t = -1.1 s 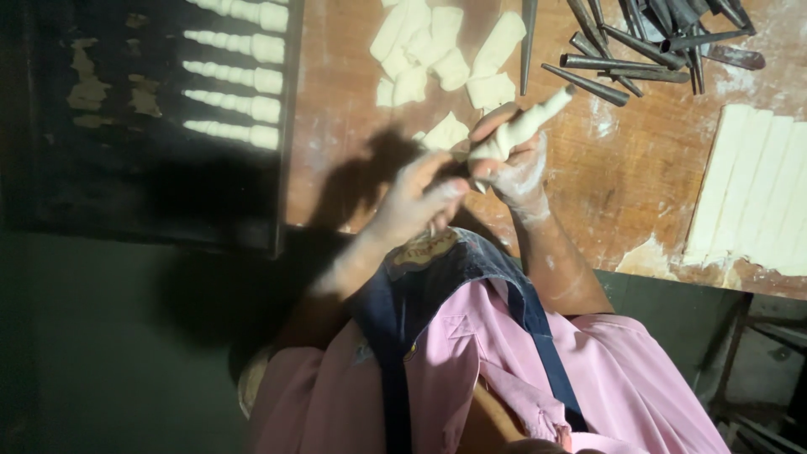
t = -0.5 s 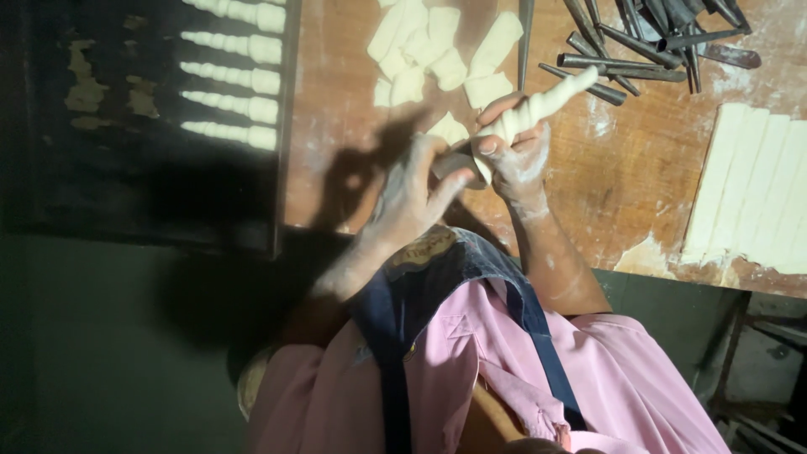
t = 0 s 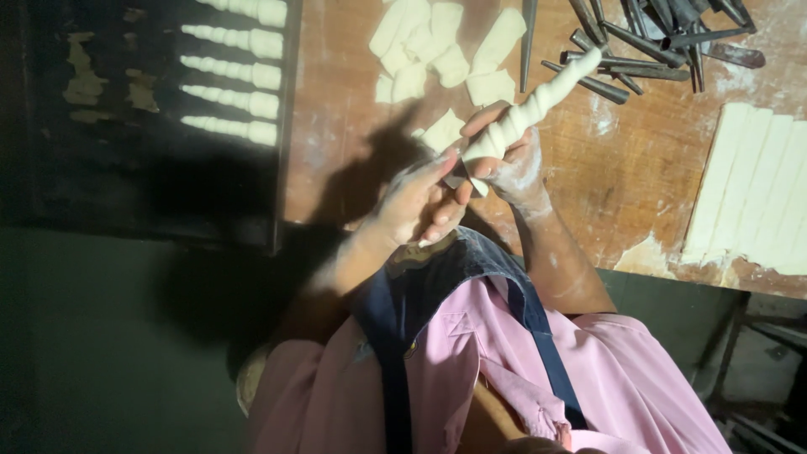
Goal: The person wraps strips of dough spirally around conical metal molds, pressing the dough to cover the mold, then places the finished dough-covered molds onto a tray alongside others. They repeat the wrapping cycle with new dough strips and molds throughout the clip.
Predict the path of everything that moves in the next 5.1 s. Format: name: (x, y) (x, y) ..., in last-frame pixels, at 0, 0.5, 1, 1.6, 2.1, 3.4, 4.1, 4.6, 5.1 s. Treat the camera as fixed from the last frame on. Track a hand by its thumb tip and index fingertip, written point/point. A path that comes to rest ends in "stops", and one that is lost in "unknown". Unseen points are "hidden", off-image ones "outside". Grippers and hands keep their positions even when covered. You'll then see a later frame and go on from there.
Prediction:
dough-wrapped conical metal mold: (527, 113) (533, 108) (527, 109) (518, 110) (519, 112) (436, 107) (430, 133) (408, 153) (261, 190)
small dough scrap: hidden hidden hidden hidden hidden (469, 164) (493, 142) stops
left hand: (451, 162)/(465, 178) (466, 168)/(468, 151) (458, 151)/(460, 162) (469, 154)/(457, 140) (461, 146)/(453, 135) (451, 168)/(448, 126) (454, 190)/(464, 155) (445, 195)/(430, 146) (200, 192)/(169, 179)
right hand: (480, 166)/(478, 127) (481, 162)/(476, 131) (492, 154)/(479, 127) (495, 131)/(476, 114) (493, 132)/(474, 115) (455, 170)/(462, 158) (467, 167)/(455, 124) (454, 207)/(473, 178) (326, 207)/(328, 186)

